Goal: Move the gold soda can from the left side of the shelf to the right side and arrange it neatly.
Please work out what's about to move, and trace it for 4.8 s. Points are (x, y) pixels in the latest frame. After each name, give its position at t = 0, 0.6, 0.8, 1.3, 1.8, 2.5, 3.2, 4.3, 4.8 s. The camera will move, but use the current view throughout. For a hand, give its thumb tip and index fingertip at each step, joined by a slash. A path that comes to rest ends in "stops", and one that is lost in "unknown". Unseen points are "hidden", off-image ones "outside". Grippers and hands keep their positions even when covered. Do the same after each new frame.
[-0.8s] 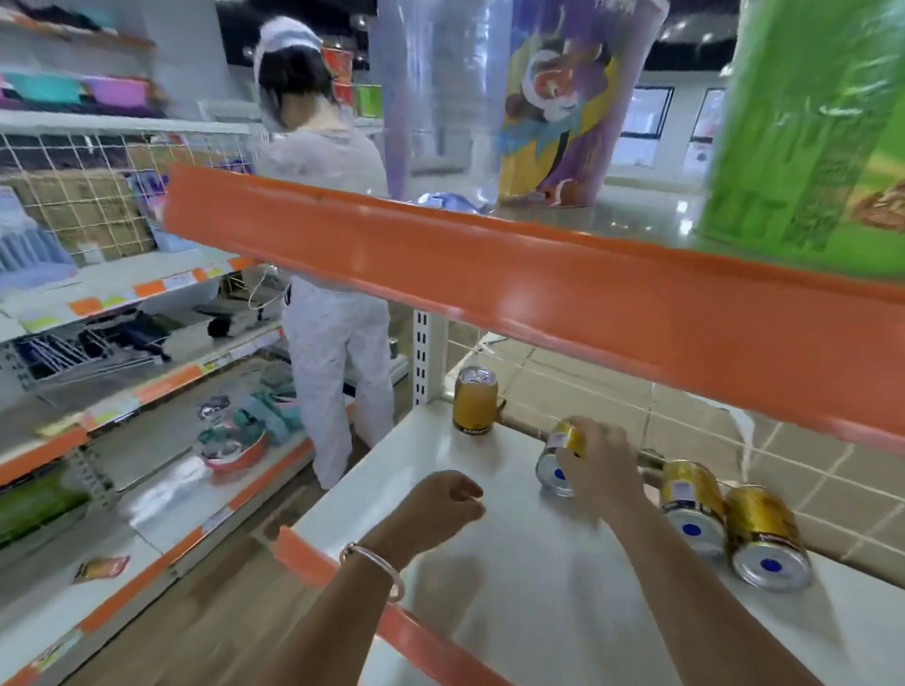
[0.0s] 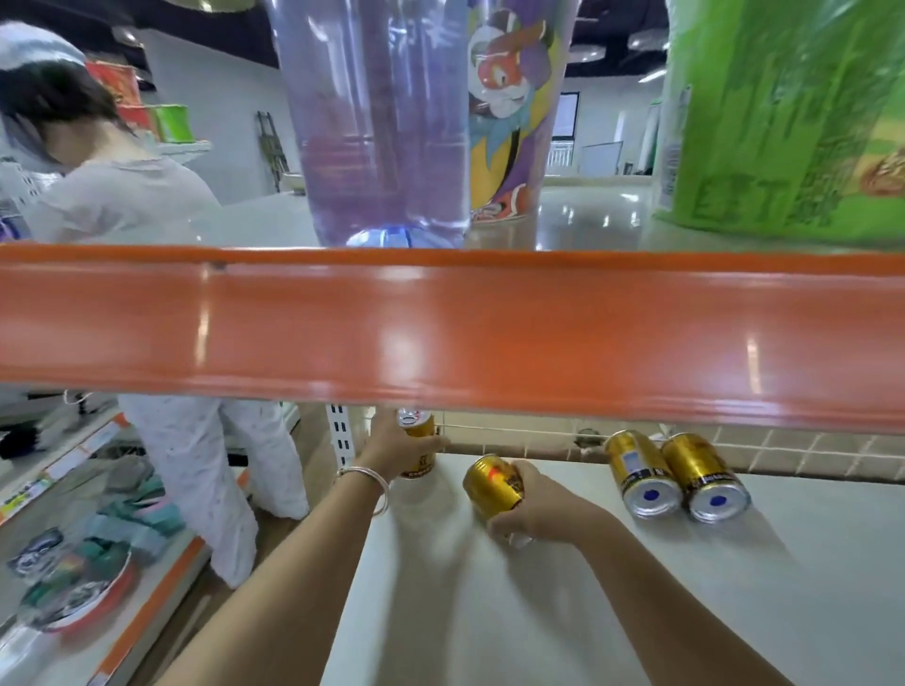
gold soda can: (416, 441) (470, 482) (538, 508) outside outside outside outside outside outside
gold soda can: (499, 495) (494, 564) (602, 593) outside outside outside outside outside outside
left hand: (454, 439)/(412, 435) (495, 505)/(482, 464) (567, 529)/(551, 472) outside outside outside outside outside outside
right hand: (489, 530)/(502, 470) (472, 567)/(496, 547) (580, 593)/(606, 572) outside unknown

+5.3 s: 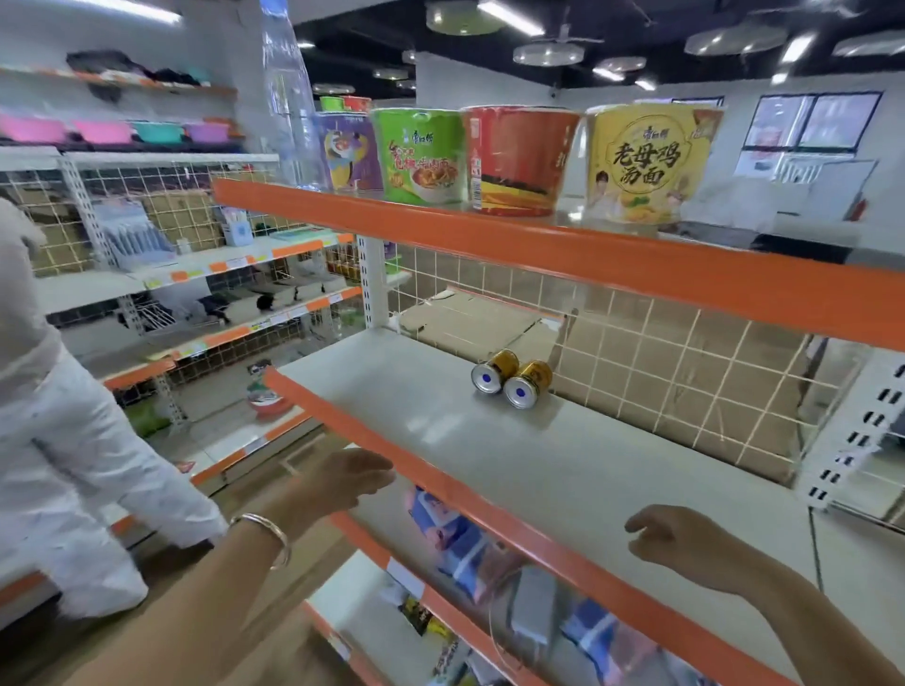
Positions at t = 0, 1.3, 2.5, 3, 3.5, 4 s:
gold soda can: (495, 371) (495, 371) (463, 422) (509, 479) outside outside
gold soda can: (527, 383) (527, 383) (498, 444) (563, 515) outside outside
left hand: (390, 469)/(393, 464) (432, 377)/(439, 365) (457, 420)/(459, 404) (511, 445)/(519, 489) outside outside
right hand: (629, 548)/(625, 535) (534, 396)/(536, 391) (461, 422)/(509, 412) (514, 453)/(565, 465) outside outside

